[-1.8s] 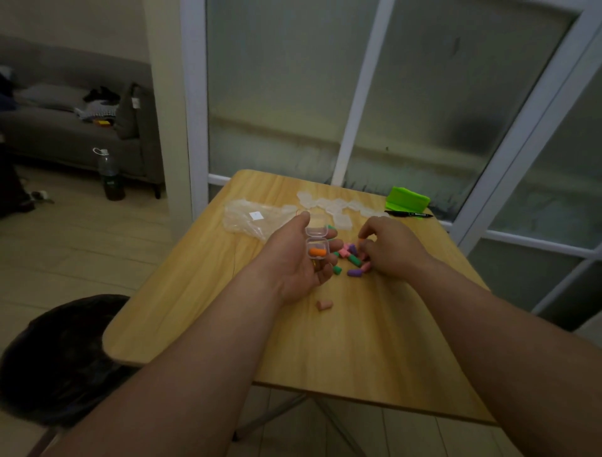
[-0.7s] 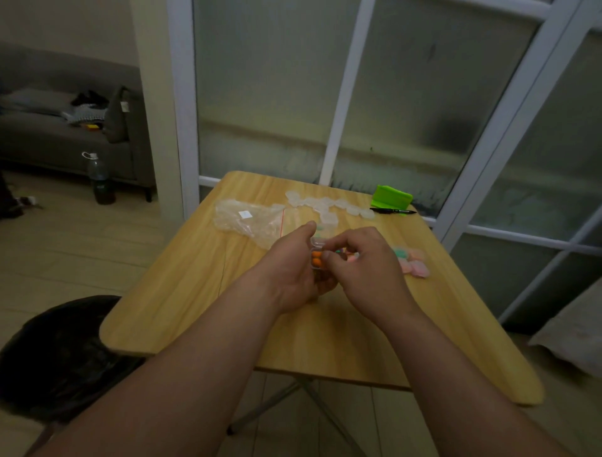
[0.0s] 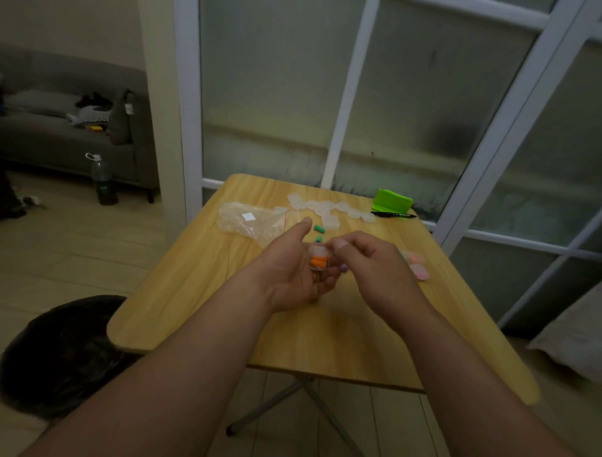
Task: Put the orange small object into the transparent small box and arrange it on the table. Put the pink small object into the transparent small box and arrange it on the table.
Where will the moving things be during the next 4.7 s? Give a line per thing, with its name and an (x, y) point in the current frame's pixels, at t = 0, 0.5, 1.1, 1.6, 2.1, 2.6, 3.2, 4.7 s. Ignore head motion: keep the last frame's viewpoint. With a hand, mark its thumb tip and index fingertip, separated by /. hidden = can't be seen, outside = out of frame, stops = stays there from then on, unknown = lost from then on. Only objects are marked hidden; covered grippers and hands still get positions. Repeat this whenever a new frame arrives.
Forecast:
small transparent box: (319, 260) (324, 266) (361, 264) (389, 268) (371, 275) (369, 275) (371, 279) hidden
small transparent box: (323, 209) (323, 209) (323, 209) (323, 209) (323, 209) (323, 209) (323, 209) (330, 256)
left hand: (313, 220)/(347, 254) (333, 260)/(349, 252) (358, 270)/(369, 262) (338, 233)/(345, 233) (317, 220)/(323, 219) (304, 209)/(308, 214) (257, 183)/(263, 193) (328, 245)/(339, 265)
right hand: (340, 240)/(329, 244) (324, 269)/(339, 232) (352, 275)/(364, 257) (386, 269)/(398, 263) (372, 275)/(382, 275) (376, 268)/(383, 267) (348, 217)/(350, 214) (331, 264)/(330, 237)

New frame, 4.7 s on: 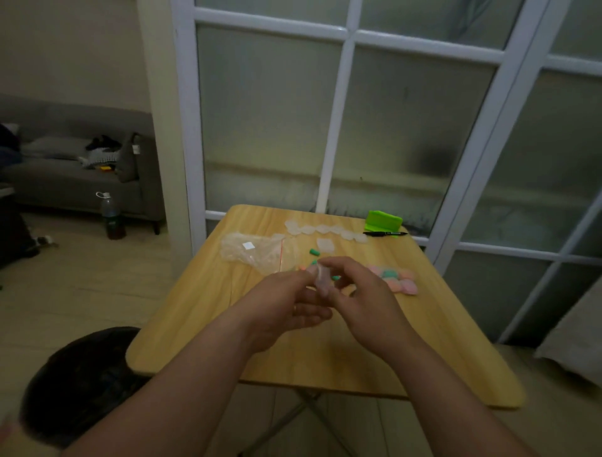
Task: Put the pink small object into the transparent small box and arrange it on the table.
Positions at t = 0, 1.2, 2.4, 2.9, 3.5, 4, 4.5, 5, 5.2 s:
small transparent box: (323, 279) (326, 296) (337, 301) (337, 296) (329, 311) (286, 275) (290, 273) (292, 276) (295, 278)
left hand: (317, 269)/(329, 287) (332, 301)/(334, 285) (340, 306)/(344, 295) (327, 293)/(335, 285) (336, 280)/(353, 297) (277, 253)/(301, 256) (281, 251)/(306, 254) (282, 252)/(307, 258) (284, 255)/(309, 260)
right hand: (322, 286)/(319, 263) (329, 289)/(331, 292) (338, 298)/(342, 300) (358, 290)/(352, 298) (343, 283)/(333, 284) (358, 281)/(351, 277) (341, 281)/(345, 282) (338, 277)/(342, 280) (336, 263)/(336, 268)

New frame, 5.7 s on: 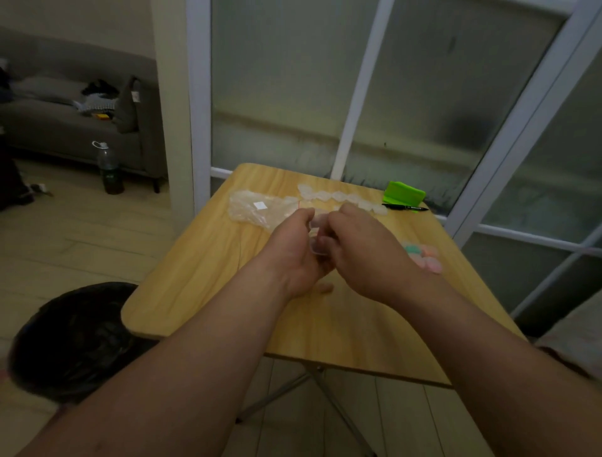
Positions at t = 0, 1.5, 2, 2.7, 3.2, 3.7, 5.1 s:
small transparent box: (318, 245) (297, 235) (300, 237) (319, 244) (318, 244) (322, 244) (382, 254)
pink earplug: hidden (298, 240) (301, 242) (320, 249) (319, 249) (320, 248) hidden
left hand: (317, 216)/(340, 225) (293, 209)/(314, 216) (293, 211)/(317, 220) (317, 216)/(346, 226) (318, 217)/(339, 226) (312, 210)/(339, 229) (374, 260)/(385, 249)
right hand: (318, 235)/(314, 234) (339, 233)/(339, 230) (340, 239)/(343, 239) (322, 230)/(323, 231) (327, 232)/(319, 230) (336, 227)/(330, 223) (368, 262)/(380, 243)

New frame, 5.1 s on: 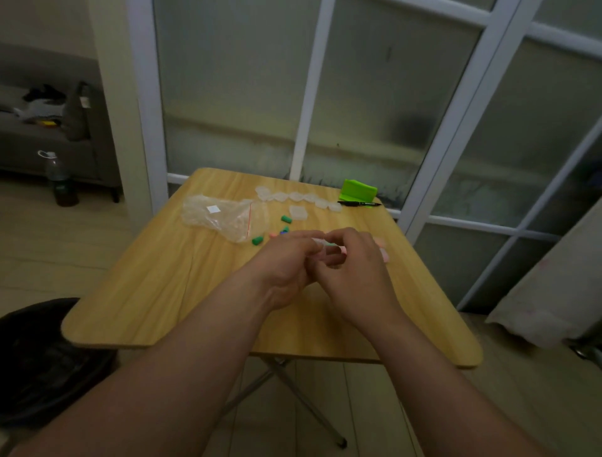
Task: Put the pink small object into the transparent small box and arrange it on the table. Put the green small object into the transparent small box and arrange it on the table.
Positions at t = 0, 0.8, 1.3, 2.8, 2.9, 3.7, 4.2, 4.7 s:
small transparent box: (326, 248) (370, 263) (357, 263) hidden hidden hidden hidden hidden
small transparent box: hidden hidden hidden (266, 194) (279, 187) (312, 242) (309, 243) (315, 238)
left hand: (320, 254)/(332, 242) (311, 213)/(322, 220) (292, 205)/(307, 213) (203, 177)/(221, 179) (212, 179)/(224, 181) (290, 227)/(299, 243) (306, 228)/(312, 238) (311, 230)/(323, 230)
right hand: (313, 256)/(324, 237) (369, 265)/(377, 259) (355, 261)/(364, 258) (266, 202)/(259, 190) (276, 195)/(272, 184) (303, 244)/(312, 223) (307, 244)/(309, 225) (322, 228)/(317, 226)

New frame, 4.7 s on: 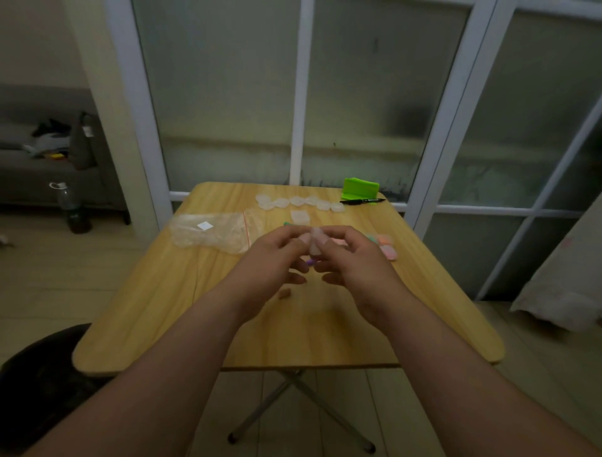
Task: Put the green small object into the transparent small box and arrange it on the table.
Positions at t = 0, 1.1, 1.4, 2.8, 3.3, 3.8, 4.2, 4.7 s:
small transparent box: (314, 243) (313, 250) (312, 250) (233, 253) (248, 256) (257, 258) (271, 259) (262, 257)
green earplug: (292, 260) (292, 260) (292, 260) (292, 260) (291, 258) (298, 249) (271, 252) (261, 263)
left hand: (309, 235)/(321, 235) (316, 239)/(325, 239) (301, 233)/(312, 234) (226, 224)/(251, 235) (240, 226)/(267, 240) (249, 228)/(273, 238) (262, 227)/(290, 243) (258, 227)/(287, 240)
right hand: (320, 232)/(315, 231) (319, 237)/(314, 246) (322, 242)/(313, 244) (312, 255)/(309, 256) (295, 257)/(297, 254) (305, 252)/(303, 246) (279, 252)/(275, 246) (266, 261)/(260, 255)

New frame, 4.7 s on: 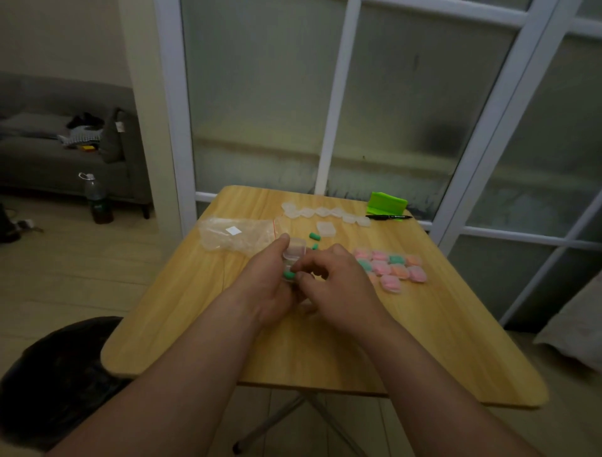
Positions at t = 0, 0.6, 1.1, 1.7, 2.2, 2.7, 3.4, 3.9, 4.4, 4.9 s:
small transparent box: (293, 269) (279, 257) (285, 257) (302, 264) (307, 269) (306, 269) (314, 267) (355, 267) (419, 290) (405, 286)
green earplug: (290, 275) (278, 264) (284, 264) (300, 269) (305, 275) (305, 273) hidden hidden hidden hidden
green earplug: (337, 266) (337, 266) (329, 255) (316, 240) (305, 264) (306, 266) hidden hidden hidden hidden
left hand: (290, 238)/(319, 254) (271, 228)/(299, 242) (276, 227)/(305, 241) (297, 232)/(320, 247) (306, 236)/(332, 251) (300, 238)/(324, 256) (316, 258)/(337, 259) (352, 257)/(357, 250) (360, 248)/(365, 250) (352, 242)/(357, 244)
right hand: (297, 274)/(291, 267) (349, 255)/(344, 252) (339, 262)/(345, 269) (322, 246)/(321, 244) (311, 259)/(303, 250) (326, 247)/(322, 225) (306, 274)/(320, 237) (347, 270)/(357, 261) (417, 286)/(427, 283) (399, 286)/(415, 284)

